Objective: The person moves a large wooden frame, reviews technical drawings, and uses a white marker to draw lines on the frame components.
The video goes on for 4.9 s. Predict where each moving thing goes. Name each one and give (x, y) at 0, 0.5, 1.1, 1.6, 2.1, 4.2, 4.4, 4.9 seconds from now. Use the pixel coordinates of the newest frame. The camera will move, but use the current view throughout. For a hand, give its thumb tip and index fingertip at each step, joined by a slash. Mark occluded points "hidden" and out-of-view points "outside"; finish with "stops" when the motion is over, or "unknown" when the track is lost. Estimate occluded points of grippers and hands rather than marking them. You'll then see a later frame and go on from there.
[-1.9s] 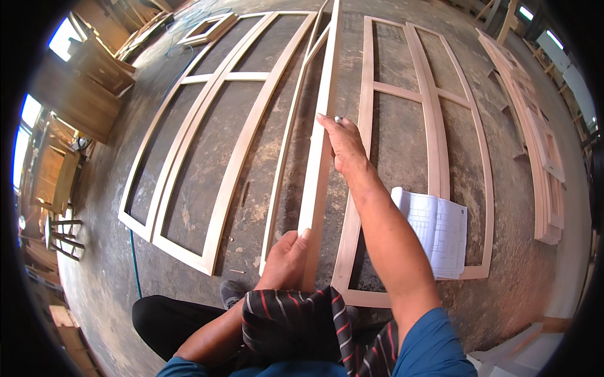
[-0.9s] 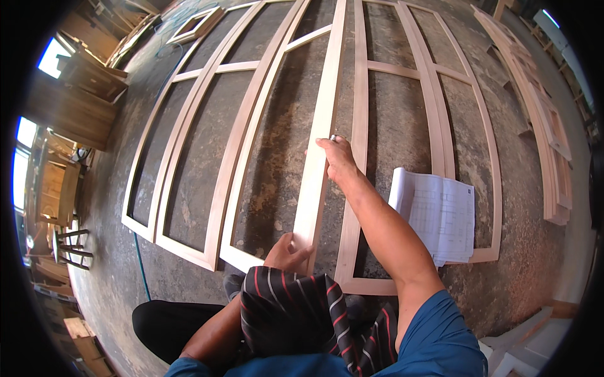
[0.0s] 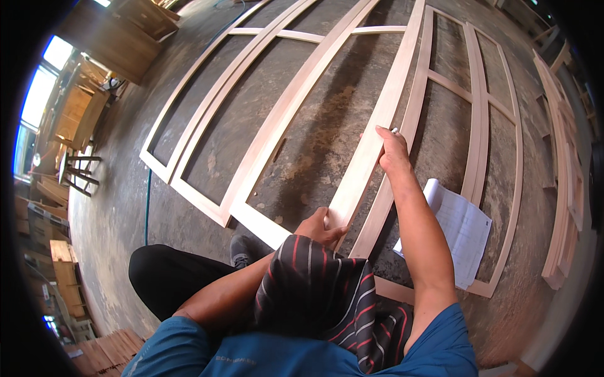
long wooden frame with crossbar: (379, 29) (372, 33) (372, 35) (355, 46) (303, 79) (444, 152) (435, 162) (426, 165)
white marker: (394, 131) (386, 141) (379, 148) (299, 177) (324, 126) (437, 153) (431, 159) (433, 182)
left hand: (347, 229)/(327, 220) (338, 231)/(320, 217) (328, 233)/(312, 221) (282, 207)/(264, 198) (189, 269)/(182, 259) (417, 226)/(420, 212) (418, 273)/(422, 259) (390, 258)/(394, 247)
right hand: (378, 126)/(375, 126) (371, 136)/(369, 136) (366, 141)/(365, 141) (288, 174)/(287, 176) (314, 123)/(321, 116) (422, 146)/(424, 151) (418, 154)/(422, 156) (427, 182)/(432, 182)

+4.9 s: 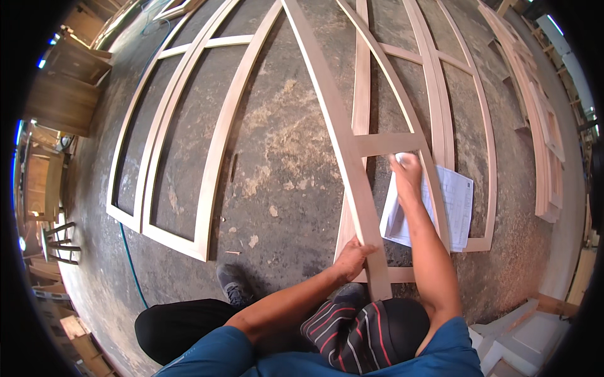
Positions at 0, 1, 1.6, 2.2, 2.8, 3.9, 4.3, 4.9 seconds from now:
long wooden frame with crossbar: (387, 143) (364, 89) (354, 66) (341, 26) (309, 42) (306, 34) (309, 38) (309, 38)
white marker: (399, 157) (451, 276) (451, 242) (431, 178) (367, 232) (339, 209) (353, 250) (365, 256)
left hand: (375, 247)/(376, 235) (325, 150)/(334, 155) (346, 248)/(347, 245) (310, 150)/(312, 157) (256, 202)/(240, 197) (235, 168)/(221, 166) (293, 212)/(290, 201) (358, 181)/(365, 186)
right hand: (393, 160)/(398, 158) (443, 272)/(448, 272) (445, 232)/(443, 239) (422, 170)/(423, 181) (360, 219)/(365, 225) (330, 205)/(338, 210) (339, 249)/(358, 244) (345, 261)/(369, 249)

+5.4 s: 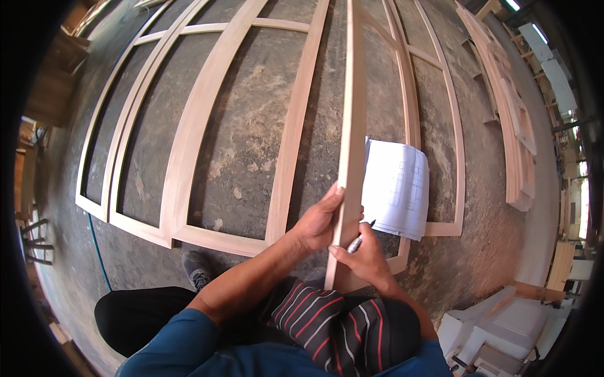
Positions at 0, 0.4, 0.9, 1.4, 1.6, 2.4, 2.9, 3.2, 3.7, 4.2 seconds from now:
long wooden frame with crossbar: (379, 30) (387, 28) (395, 29) (365, 35) (360, 38) (356, 37) (356, 38) stops
white marker: (358, 241) (424, 250) (368, 242) (325, 234) (316, 231) (301, 221) (304, 226) (304, 234) (305, 233) (346, 146)
left hand: (340, 187)/(356, 185) (418, 202)/(410, 179) (363, 231)/(363, 224) (290, 217)/(274, 208) (286, 219)/(274, 215) (278, 218)/(267, 219) (279, 219)/(269, 220) (279, 220)/(270, 221) (282, 218)/(268, 209) (312, 128)/(296, 108)
right hand: (334, 250)/(350, 230) (414, 253)/(416, 224) (447, 250)/(442, 235) (307, 235)/(328, 227) (298, 232)/(321, 226) (289, 223)/(306, 212) (295, 225)/(307, 216) (296, 233)/(308, 226) (300, 233)/(309, 228) (337, 146)/(342, 134)

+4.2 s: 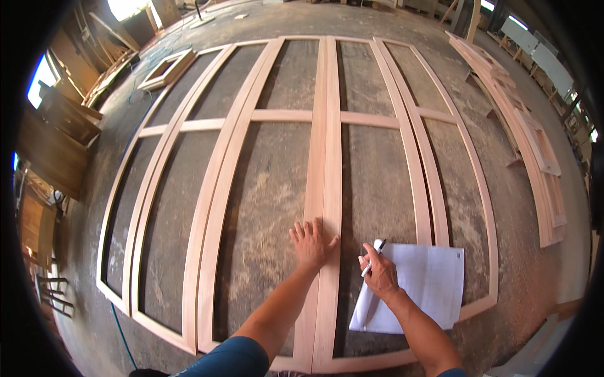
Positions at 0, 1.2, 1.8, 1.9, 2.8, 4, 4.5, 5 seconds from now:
white marker: (372, 260) (339, 125) (334, 124) (336, 124) (335, 128) (343, 133) (398, 247) (427, 257)
left hand: (335, 237)/(314, 217) (337, 229)/(320, 217) (338, 233)/(318, 221) (338, 231)/(318, 219) (336, 230)/(318, 218) (337, 230)/(319, 218) (338, 231)/(319, 217) (336, 225)/(320, 210)
right hand: (361, 261)/(366, 246) (332, 120)/(330, 119) (327, 119)/(325, 120) (329, 120)/(328, 120) (328, 122)/(327, 123) (336, 127)/(335, 126) (394, 239)/(400, 226) (416, 262)/(423, 251)

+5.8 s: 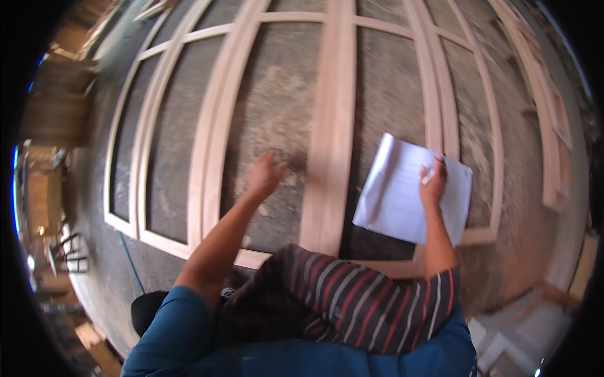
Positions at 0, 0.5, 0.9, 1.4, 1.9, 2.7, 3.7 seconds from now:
long wooden frame with crossbar: (454, 39) (454, 39) (454, 39) (454, 39) (454, 39) (500, 57) (491, 55)
stapled technical drawings: (413, 192) (413, 192) (418, 197) (417, 195) (389, 166) (371, 159) (346, 149)
white marker: (430, 173) (415, 253) (439, 248) (445, 245) (436, 229) (469, 222) (490, 228)
left hand: (284, 165)/(274, 154) (326, 231)/(323, 216) (344, 231)/(338, 219) (367, 207)/(360, 204) (324, 178)/(327, 172) (311, 188)/(309, 181) (285, 182)/(286, 175)
right hand: (424, 169)/(435, 158) (410, 246)/(425, 240) (434, 240)/(451, 239) (440, 238)/(455, 238) (433, 221)/(444, 217) (455, 220)/(471, 215) (477, 222)/(485, 220)

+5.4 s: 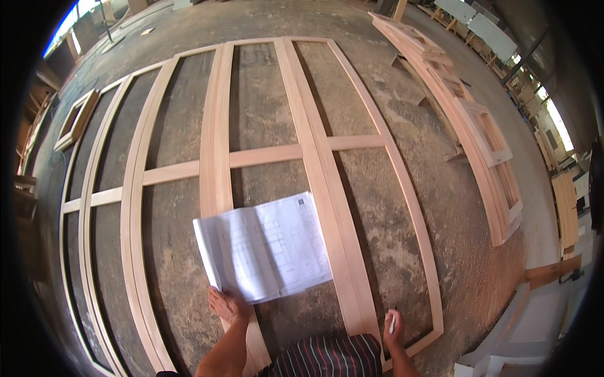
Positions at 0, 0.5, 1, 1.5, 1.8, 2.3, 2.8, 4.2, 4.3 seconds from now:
stapled technical drawings: (264, 247) (269, 254) (260, 259) (261, 258) (263, 257) (264, 256) (264, 257) (259, 286) (261, 299)
white marker: (393, 324) (351, 161) (333, 152) (337, 152) (340, 156) (341, 163) (351, 198) (365, 303) (369, 319)
left hand: (223, 292)/(210, 287) (226, 295)/(212, 292) (219, 301)/(207, 298) (221, 299)/(209, 297) (223, 298)/(211, 296) (223, 298)/(211, 295) (225, 300)/(211, 297) (218, 322)/(220, 317) (217, 337)/(217, 331)
right hand: (385, 316)/(390, 312) (339, 152)/(338, 153) (325, 146)/(323, 147) (329, 147)/(326, 147) (332, 150)/(330, 151) (332, 158)/(330, 159) (347, 186)/(348, 181) (362, 299)/(371, 293) (364, 314)/(375, 310)

